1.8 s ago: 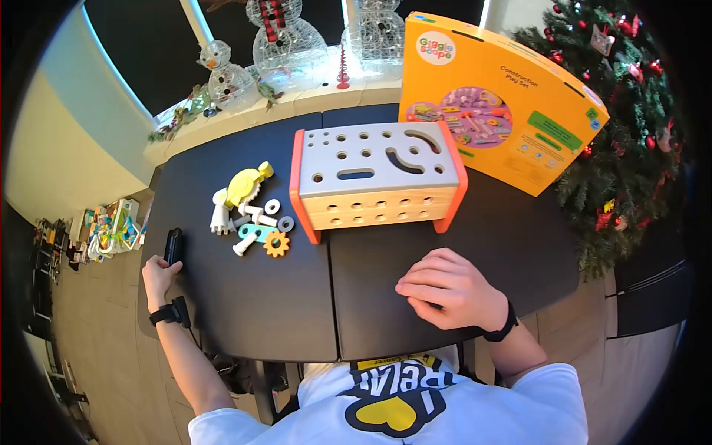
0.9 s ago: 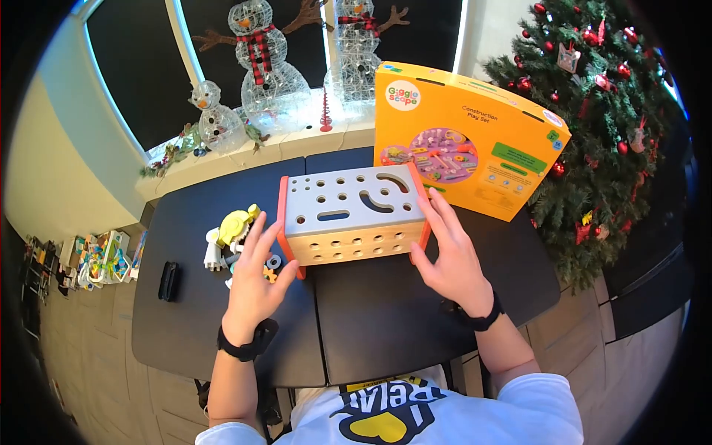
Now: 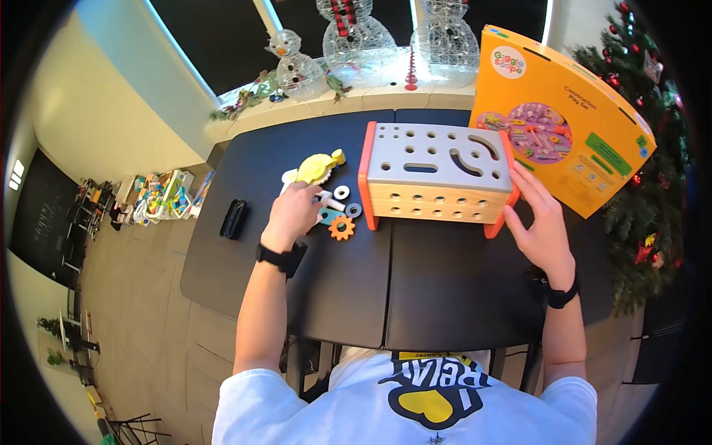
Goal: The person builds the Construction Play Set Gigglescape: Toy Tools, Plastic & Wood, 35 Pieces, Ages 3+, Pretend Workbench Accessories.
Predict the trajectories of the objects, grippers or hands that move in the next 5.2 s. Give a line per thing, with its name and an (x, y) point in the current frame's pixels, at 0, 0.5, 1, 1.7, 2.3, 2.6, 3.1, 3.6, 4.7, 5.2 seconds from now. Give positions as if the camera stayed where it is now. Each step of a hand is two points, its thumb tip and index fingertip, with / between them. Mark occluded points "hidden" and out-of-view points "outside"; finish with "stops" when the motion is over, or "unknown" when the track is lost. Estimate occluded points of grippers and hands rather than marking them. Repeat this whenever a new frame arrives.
white toy bolt: (323, 197) (327, 180) (481, 164) (505, 171) (508, 168) (502, 179) (504, 178) hidden (504, 174) (504, 175)
left hand: (319, 202)/(318, 193) (316, 185)/(313, 172) (469, 172)/(484, 150) (508, 173)/(515, 161) (516, 170)/(521, 161) (505, 172)/(506, 165) (500, 171)/(505, 165) (502, 175)/(503, 165) (508, 177)/(512, 164) (510, 179)/(513, 166)

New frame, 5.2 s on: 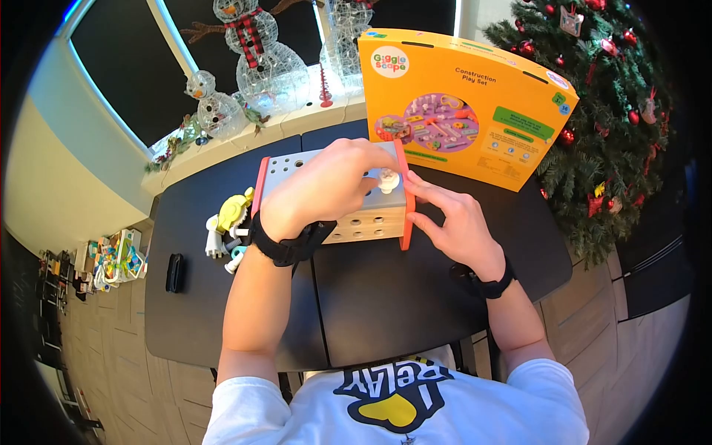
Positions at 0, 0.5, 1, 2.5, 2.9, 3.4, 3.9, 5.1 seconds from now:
left hand: (393, 184)/(396, 170) (398, 193)/(399, 172) (396, 192)/(393, 176) (397, 192)/(401, 181) (397, 191)/(396, 180) (397, 188)/(392, 179) (391, 186)/(395, 176) (385, 187)/(381, 178)

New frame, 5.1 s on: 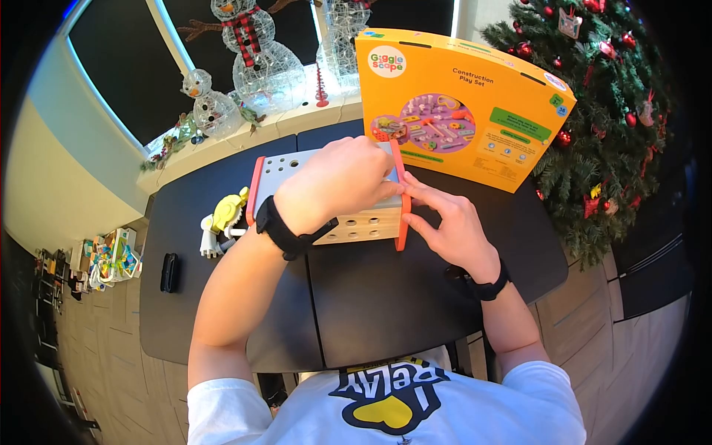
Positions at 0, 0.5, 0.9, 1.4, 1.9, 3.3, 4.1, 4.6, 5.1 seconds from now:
white toy bolt: hidden hidden (387, 187) (386, 191) (381, 190) (381, 190) (381, 190) (381, 190) (375, 133)
gray toy bolt: hidden hidden hidden (217, 248) hidden (345, 235) (351, 226) (351, 226) (354, 163)
left hand: (381, 188)/(377, 178) (387, 189)/(382, 177) (385, 191)/(384, 183) (384, 203)/(379, 190) (218, 220)/(217, 215) (345, 259)/(341, 240) (332, 232)/(313, 210) (280, 242)/(276, 235) (270, 220)/(263, 196)
right hand: (407, 218)/(403, 187) (408, 218)/(403, 187) (407, 218)/(403, 187) (409, 218)/(405, 187) (399, 219)/(389, 188) (399, 220)/(383, 186) (399, 220)/(388, 175) (397, 239)/(398, 206) (418, 195)/(413, 175)

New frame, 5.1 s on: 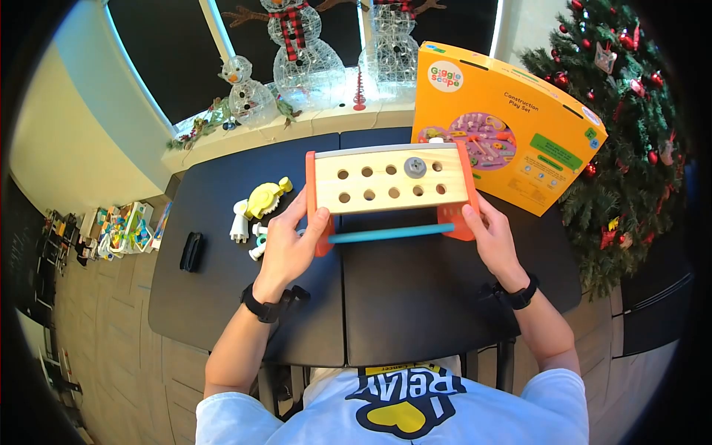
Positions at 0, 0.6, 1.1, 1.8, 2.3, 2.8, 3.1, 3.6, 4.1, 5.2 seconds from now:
wooden toy workbench with red ends: (389, 189) (395, 211) (398, 218) (395, 220) (392, 222) (393, 216) (393, 216) (397, 220) (400, 226) (407, 222)
white toy bolt: (436, 141) (434, 170) (422, 188) (406, 187) stops
gray toy bolt: (415, 167) (405, 159) (402, 191) (389, 197) (389, 201) stops
gray toy nut: hidden hidden hidden hidden hidden (322, 175) (356, 177) (391, 162) (441, 185) (405, 206)
left hand: (324, 210)/(315, 186) (322, 204)/(306, 174) (325, 174)/(325, 197) (309, 188)/(320, 220) (313, 241)/(298, 231) (323, 181)/(319, 170) (348, 178)/(344, 170) (342, 213)/(338, 224) (354, 232)/(349, 238) (375, 192)/(372, 199)
right hand: (467, 205)/(461, 186) (484, 183)/(470, 163) (452, 152)/(440, 156) (417, 139)/(417, 138) (398, 146)/(400, 129) (364, 195)/(349, 161) (359, 191)/(346, 166) (396, 168)/(393, 154) (443, 189)/(443, 178) (405, 204)/(403, 200)

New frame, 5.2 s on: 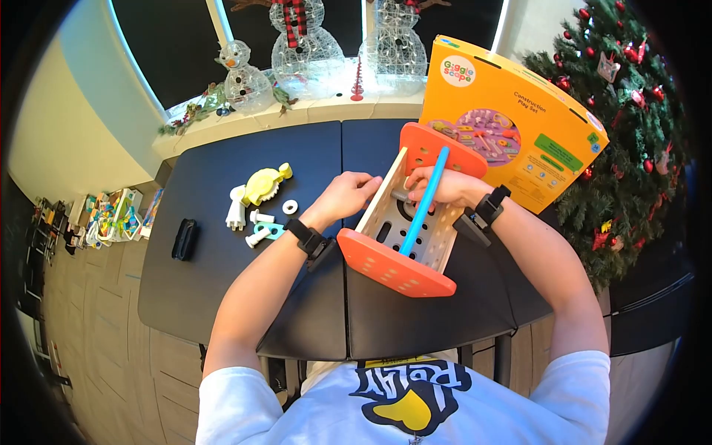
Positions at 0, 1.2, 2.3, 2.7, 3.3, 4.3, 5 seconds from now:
left hand: (382, 182)/(377, 189) (394, 185)/(381, 184) stops
right hand: (409, 195)/(407, 191) (405, 193)/(412, 209) (406, 199)/(411, 206) (406, 199)/(410, 196) (405, 194)/(409, 198) stops

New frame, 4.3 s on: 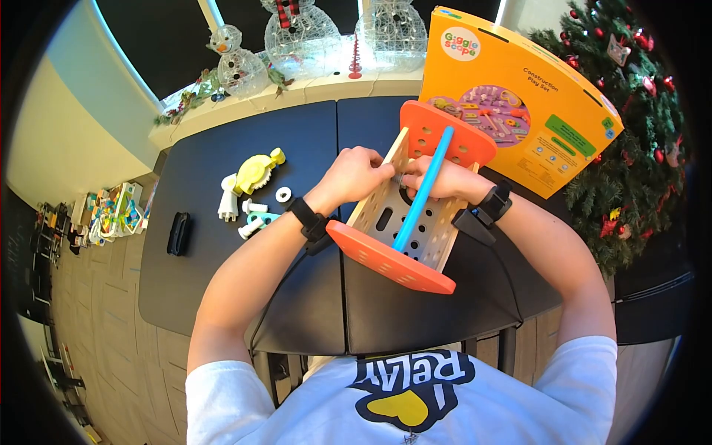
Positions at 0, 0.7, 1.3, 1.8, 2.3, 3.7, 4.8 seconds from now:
wooden toy workbench with red ends: (412, 201) (419, 203) (423, 204) stops
right hand: (401, 187)/(410, 184) (403, 178)/(406, 184) (409, 181)/(412, 188) (414, 177)/(415, 186) (405, 175)/(414, 186) (400, 176)/(410, 194) (409, 179)/(410, 191)

